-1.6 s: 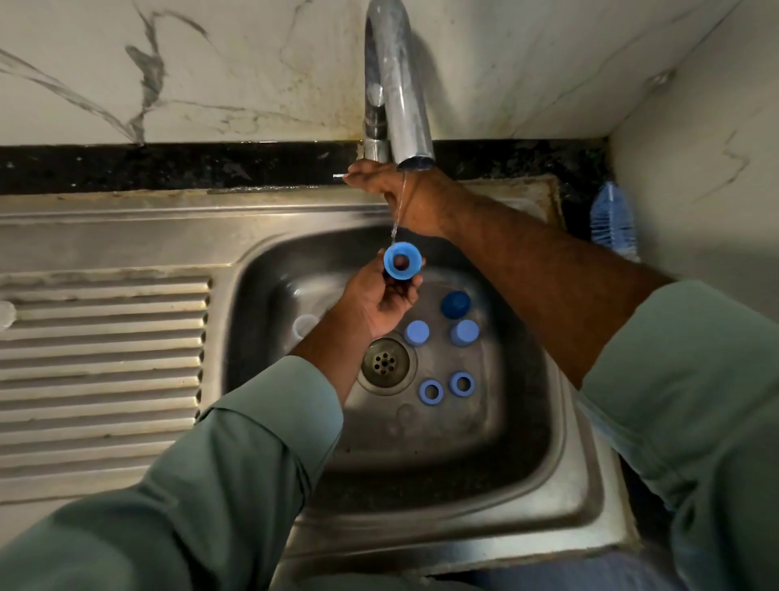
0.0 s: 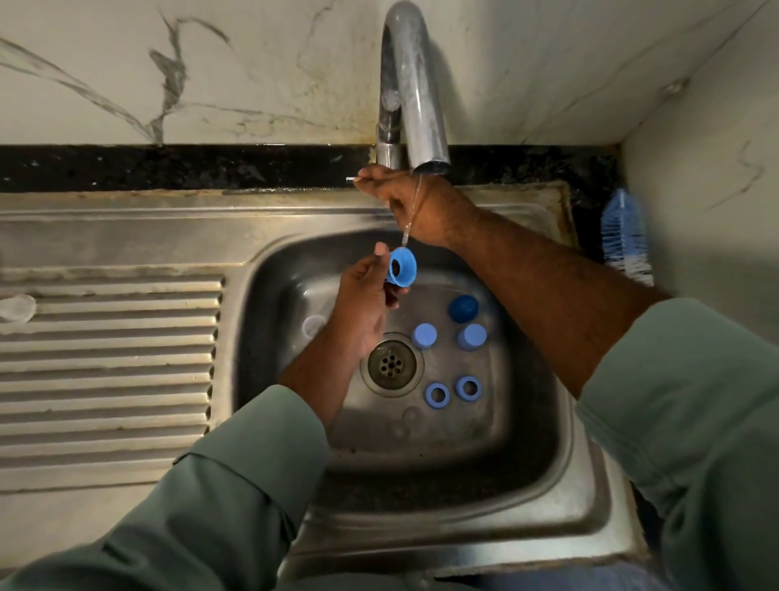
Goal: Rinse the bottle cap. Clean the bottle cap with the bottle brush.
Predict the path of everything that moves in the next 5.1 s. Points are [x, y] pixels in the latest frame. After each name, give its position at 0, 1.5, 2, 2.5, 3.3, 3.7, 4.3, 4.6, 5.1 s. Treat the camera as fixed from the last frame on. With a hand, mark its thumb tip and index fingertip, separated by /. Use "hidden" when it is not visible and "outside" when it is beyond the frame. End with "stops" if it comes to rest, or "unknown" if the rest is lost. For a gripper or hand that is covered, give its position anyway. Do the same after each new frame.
light blue bottle screw ring: [402, 267] [390, 265] [410, 253] [416, 274] [419, 336] [516, 368] [346, 253] [275, 246] [230, 250]
blue and white bottle brush: [627, 244] [627, 244] [627, 244] [627, 244] [627, 244] [652, 331] [502, 341] [438, 319] [338, 308]
chrome tap lever: [354, 179] hidden hidden [358, 178] [389, 169] stops
left hand: [380, 246]/[399, 259] [369, 247]/[393, 261] [391, 230]/[414, 250] [414, 278]/[412, 254] [417, 332]/[413, 336] [534, 329]/[520, 356] [330, 223]/[357, 245] [257, 214]/[279, 227] [214, 215]/[246, 232]

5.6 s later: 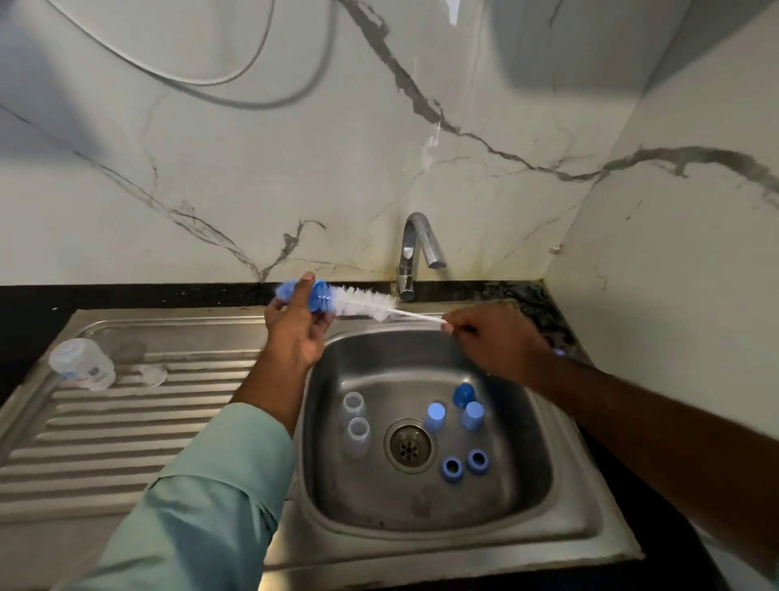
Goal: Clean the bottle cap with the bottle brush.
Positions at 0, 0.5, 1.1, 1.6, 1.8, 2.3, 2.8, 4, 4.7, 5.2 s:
light blue bottle screw ring: [318, 296] [295, 295] [309, 304] [319, 305] [281, 317] [330, 323] hidden [329, 336] [355, 337] [335, 333]
blue and white bottle brush: [389, 310] [373, 325] [371, 317] [363, 317] [377, 342] [378, 335] [360, 365] [356, 350] [359, 331] [344, 352]
left hand: [313, 273]/[307, 285] [294, 274]/[257, 303] [309, 287]/[277, 309] [318, 290]/[288, 316] [270, 299]/[253, 327] [317, 295]/[340, 298] [295, 306]/[328, 311] [323, 314]/[329, 323] [344, 328]/[352, 333] [314, 331]/[325, 328]
right hand: [454, 332]/[444, 338] [423, 340]/[417, 351] [427, 330]/[409, 301] [419, 327]/[403, 305] [436, 350]/[419, 328] [421, 370]/[419, 386] [413, 403]/[398, 387] [402, 390]/[397, 393] [392, 378]/[384, 385] [388, 396]/[377, 400]

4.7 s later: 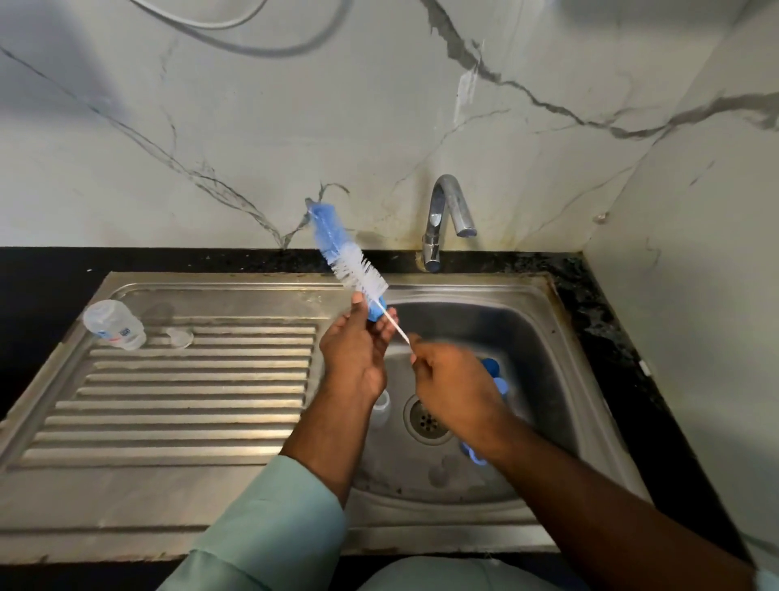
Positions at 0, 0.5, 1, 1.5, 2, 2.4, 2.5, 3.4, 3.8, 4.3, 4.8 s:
light blue bottle screw ring: [376, 308] [355, 303] [336, 298] [332, 301] [339, 308] [323, 314] [327, 315] [362, 324] [345, 310] [381, 300] [354, 297]
blue and white bottle brush: [380, 302] [364, 323] [355, 336] [379, 323] [368, 313] [365, 331] [365, 329] [389, 314] [395, 310] [383, 306] [394, 313]
left hand: [365, 298]/[373, 304] [334, 300]/[346, 298] [334, 308]/[339, 299] [325, 299]/[338, 301] [334, 301]/[343, 304] [329, 297]/[330, 298] [338, 298]/[339, 298] [358, 304]/[352, 296] [340, 292]/[322, 278] [365, 295]/[374, 286] [343, 281]/[358, 279]
right hand: [413, 353]/[405, 360] [409, 372]/[397, 374] [406, 384]/[387, 373] [417, 366]/[406, 357] [402, 361]/[385, 358] [404, 379]/[386, 375] [405, 378]/[387, 373] [433, 359]/[425, 366] [448, 346]/[430, 342] [418, 346]/[416, 364] [435, 365]/[421, 358]

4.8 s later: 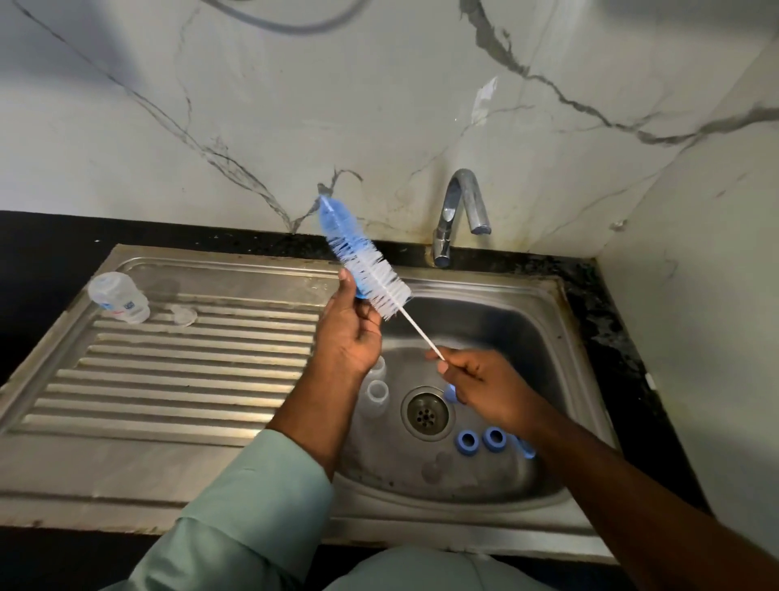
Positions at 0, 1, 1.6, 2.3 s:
light blue bottle screw ring: [362, 288] [373, 290] [358, 303] [417, 318]
blue and white bottle brush: [400, 307] [408, 301] [399, 322] [435, 319]
left hand: [352, 270]/[367, 269] [357, 281]/[380, 280] [369, 297]/[371, 296] [426, 324]/[425, 317]
right hand: [439, 362]/[425, 354] [440, 349]/[433, 354] [435, 368]/[432, 371] [468, 370]/[460, 370]

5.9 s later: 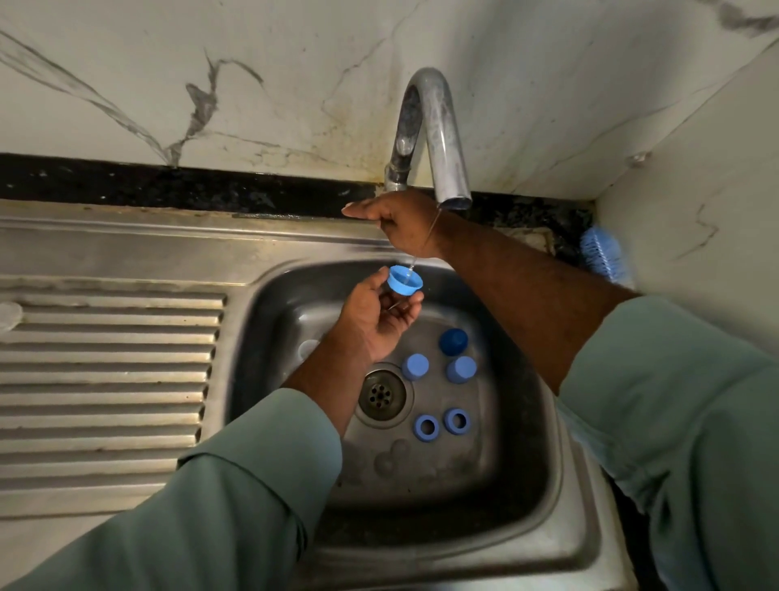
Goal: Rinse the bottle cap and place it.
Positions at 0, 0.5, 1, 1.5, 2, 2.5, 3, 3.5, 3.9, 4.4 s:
light blue bottle screw ring: [405, 281] [385, 275] [390, 288] [396, 278] [417, 289] [405, 279] [400, 285] [395, 287] [406, 292] [413, 281]
left hand: [390, 272]/[409, 279] [372, 270]/[382, 258] [369, 278]/[410, 288] [375, 269]/[409, 276] [402, 285]/[429, 285] [392, 274]/[401, 262] [412, 298]/[394, 265] [414, 300]/[379, 257] [427, 303]/[406, 270] [422, 279]/[405, 271]

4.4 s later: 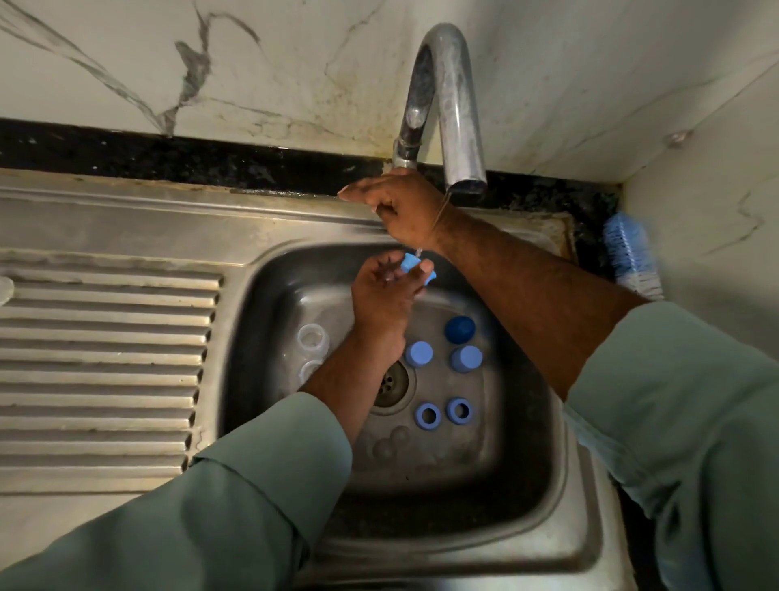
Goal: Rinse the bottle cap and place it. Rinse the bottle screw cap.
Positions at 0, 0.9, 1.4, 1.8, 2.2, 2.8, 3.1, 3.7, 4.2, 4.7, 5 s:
light blue bottle screw ring: [419, 268] [394, 265] [412, 272] [398, 267] [319, 318] [91, 287] [89, 289] [74, 293] stops
dark blue translucent bottle cap: [459, 329] [459, 329] [459, 329] [459, 329] [459, 329] [459, 329] [459, 329] [459, 329] [459, 329] [466, 332] [422, 288]
left hand: [429, 265]/[411, 256] [379, 252]/[408, 271] [414, 259]/[415, 266] [416, 273]/[399, 250] [309, 329]/[317, 292] [82, 303]/[79, 262] [90, 311]/[82, 246] [427, 410]/[432, 375] [432, 368]/[429, 320] [477, 328]/[475, 318] [436, 283]/[418, 283]
right hand: [388, 202]/[351, 192] [383, 204]/[350, 193] [375, 188]/[359, 168] [432, 223]/[426, 209] [368, 317]/[372, 321] [151, 314]/[145, 311] [168, 314]/[165, 304] [475, 402]/[472, 383] [469, 370]/[466, 357] [487, 336]/[487, 321] [473, 331]/[472, 312]

